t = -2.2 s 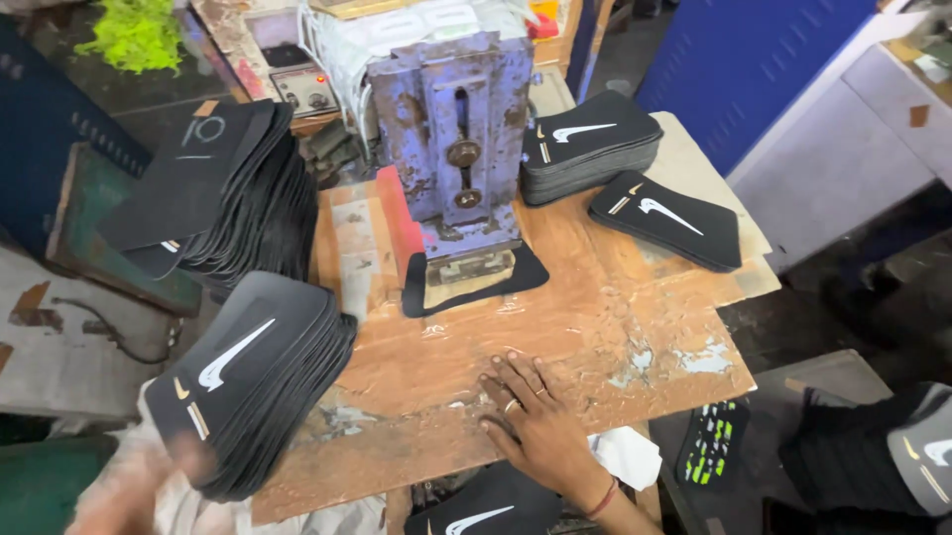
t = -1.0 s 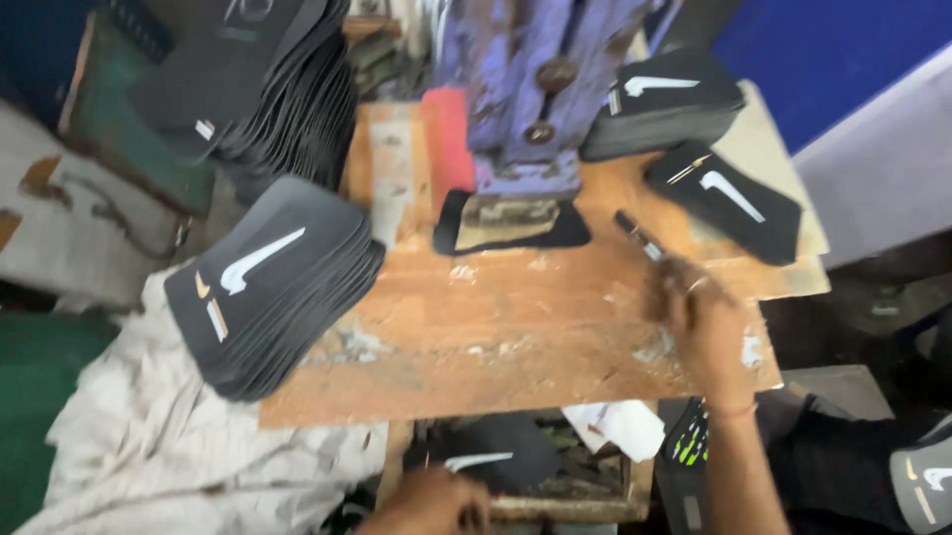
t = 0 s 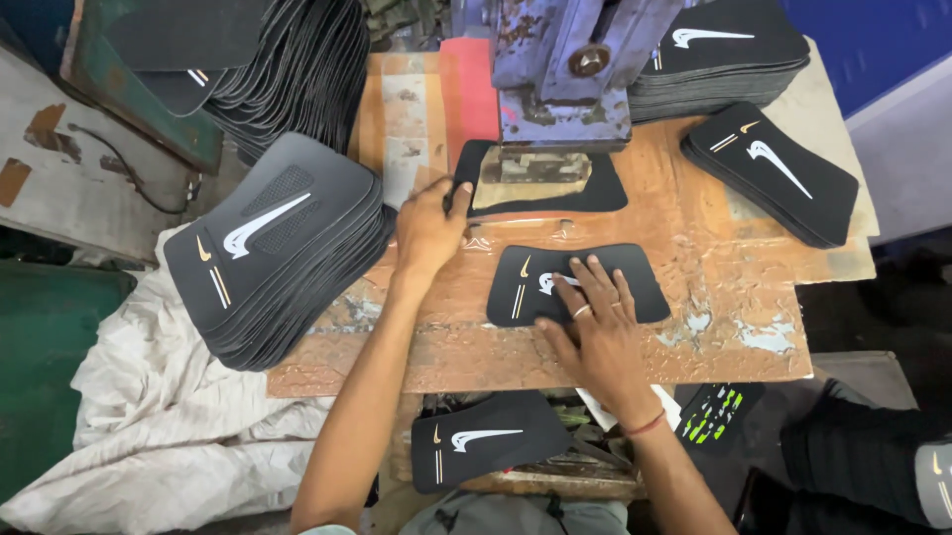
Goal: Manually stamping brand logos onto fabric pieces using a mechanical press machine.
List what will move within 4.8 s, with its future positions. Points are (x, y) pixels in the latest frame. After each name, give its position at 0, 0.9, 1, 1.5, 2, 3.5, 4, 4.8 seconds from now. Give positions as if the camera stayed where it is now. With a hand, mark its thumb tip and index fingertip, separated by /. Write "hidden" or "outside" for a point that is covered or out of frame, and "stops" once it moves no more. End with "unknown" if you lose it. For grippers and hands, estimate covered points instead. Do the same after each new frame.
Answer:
black fabric piece with white swoosh: (538, 178) (421, 327) (421, 326) (422, 328) (417, 324) (296, 237) (275, 255) (275, 255)
black fabric piece with white swoosh: (576, 285) (535, 195) (541, 200) stops
black fabric piece with white swoosh: (773, 169) (773, 169) (773, 169) (773, 169) (773, 169) hidden hidden (585, 295)
left hand: (467, 183)/(461, 195) (377, 345)/(380, 352) (374, 342)/(374, 346) (373, 339)/(372, 355) (379, 340)/(380, 337) (321, 286)/(239, 193) (329, 278)/(234, 212) (444, 309)/(436, 292)
right hand: (541, 327)/(557, 280) (469, 280)/(482, 220) (479, 295)/(487, 231) (527, 358)/(530, 306) (482, 322)/(490, 258) (546, 347)/(544, 343) unknown

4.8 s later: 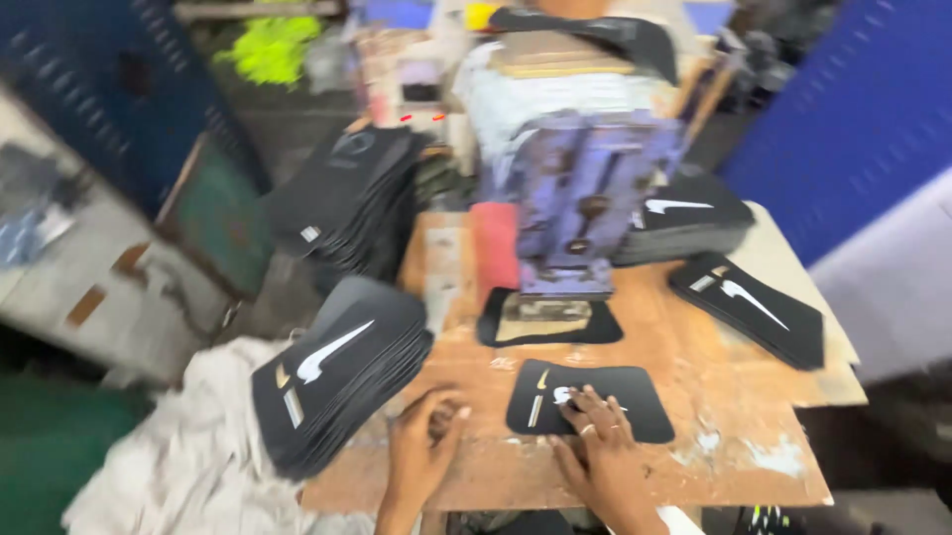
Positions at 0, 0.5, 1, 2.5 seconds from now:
black fabric piece with white swoosh: (549, 320) (549, 320) (549, 320) (327, 347)
black fabric piece with white swoosh: (589, 401) (593, 401) (591, 403) (536, 317)
left hand: (463, 412)/(457, 396) (457, 406)/(444, 383) (482, 321)/(477, 328) (290, 381)/(271, 350)
right hand: (559, 436)/(571, 406) (554, 440)/(564, 408) (552, 446)/(561, 413) (545, 469)/(546, 417)

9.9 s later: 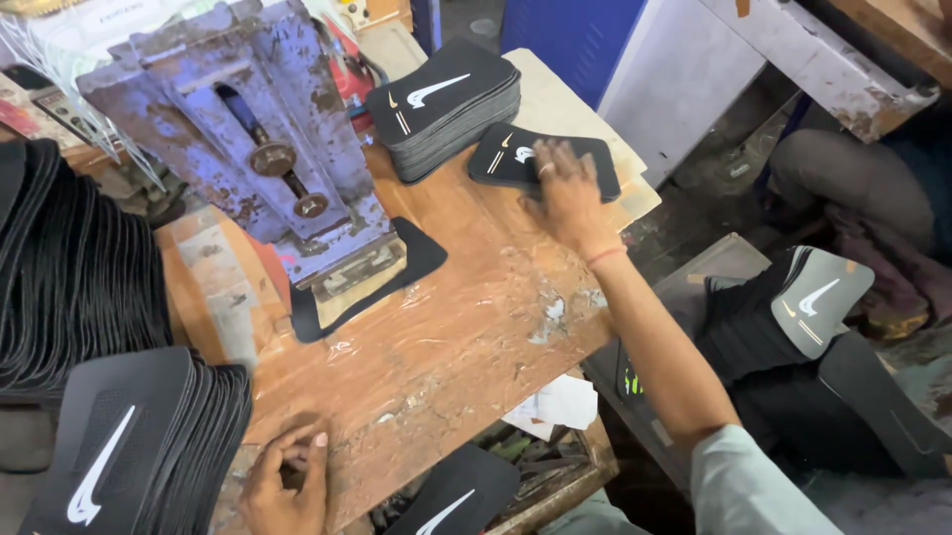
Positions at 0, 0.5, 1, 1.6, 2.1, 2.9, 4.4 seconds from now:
black fabric piece with white swoosh: (367, 279) (367, 279) (367, 279) (360, 275) (303, 464) (314, 465) (56, 461)
black fabric piece with white swoosh: (544, 160) (437, 343) (434, 343) (427, 343) (414, 332) (357, 280) (357, 280)
black fabric piece with white swoosh: hidden (537, 165) (537, 165) (537, 165) (537, 165) (537, 165) (425, 343)
left hand: (317, 437)/(303, 430) (316, 440)/(300, 430) (318, 440)/(301, 430) (301, 332)/(272, 318) (261, 531)/(256, 513) (280, 504)/(277, 502) (311, 428)/(294, 412)
right hand: (524, 204)/(531, 158) (424, 402)/(421, 361) (423, 396)/(420, 360) (422, 397)/(417, 359) (414, 440)/(391, 370) (417, 421)/(396, 366) (421, 388)/(416, 352)

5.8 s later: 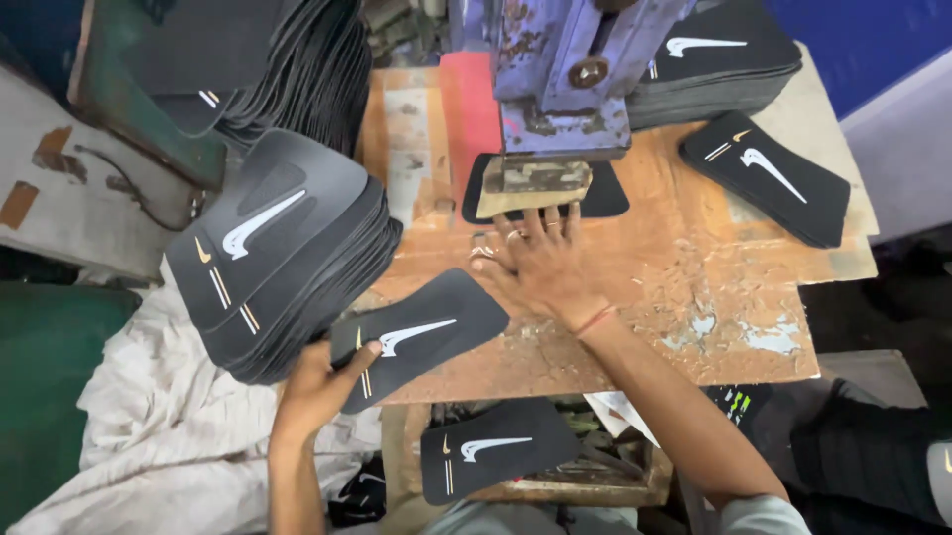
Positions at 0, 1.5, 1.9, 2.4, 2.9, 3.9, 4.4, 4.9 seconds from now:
black fabric piece with white swoosh: (418, 337) (291, 230) (280, 245) (280, 245) (280, 245) (280, 245) (280, 245) hidden
black fabric piece with white swoosh: (544, 187) (540, 197) (540, 197) (540, 197) (540, 197) (439, 322) (440, 320) (319, 256)
black fabric piece with white swoosh: (768, 177) (768, 171) (590, 293) (580, 287) (576, 284) (541, 191) (531, 195) (531, 195)
left hand: (372, 349)/(372, 342) (305, 286)/(227, 211) (404, 301)/(376, 259) (442, 298)/(431, 283) (460, 233)/(434, 204) (386, 342)/(390, 340) (381, 339)/(385, 336) (243, 309)/(232, 288)
right hand: (478, 272)/(495, 208) (731, 198)/(778, 156) (562, 332)/(580, 291) (553, 324)/(569, 285) (552, 324)/(567, 283) (474, 279)/(486, 218) (532, 353)/(539, 301) (531, 351)/(537, 304)

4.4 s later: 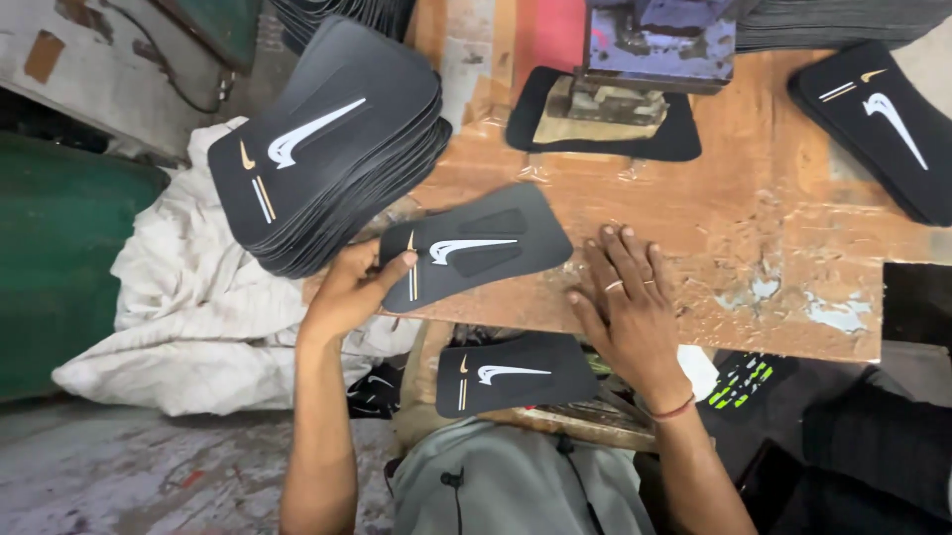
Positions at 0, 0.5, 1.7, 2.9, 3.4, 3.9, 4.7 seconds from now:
black fabric piece with white swoosh: (474, 248) (359, 156) (324, 135) (324, 135) (324, 135) (324, 135) hidden
black fabric piece with white swoosh: (602, 119) (602, 119) (602, 119) (454, 258) (466, 253) (469, 253) (315, 133)
black fabric piece with white swoosh: (884, 129) (884, 129) (618, 234) (617, 113) (600, 115) stops
black fabric piece with white swoosh: hidden hidden (887, 129) (887, 129) (887, 129) (887, 129) (868, 127)
left hand: (411, 259)/(415, 256) (275, 201)/(264, 177) (477, 238)/(470, 210) (407, 276)/(409, 262) (420, 263)/(418, 277) (419, 265)/(414, 279) (434, 235)/(431, 210)
right hand: (570, 296)/(588, 243) (569, 294)/(586, 246) (594, 275)/(615, 238) (531, 214)/(558, 142) (548, 248)/(560, 189) (571, 292)/(589, 244) (819, 158)/(864, 127)

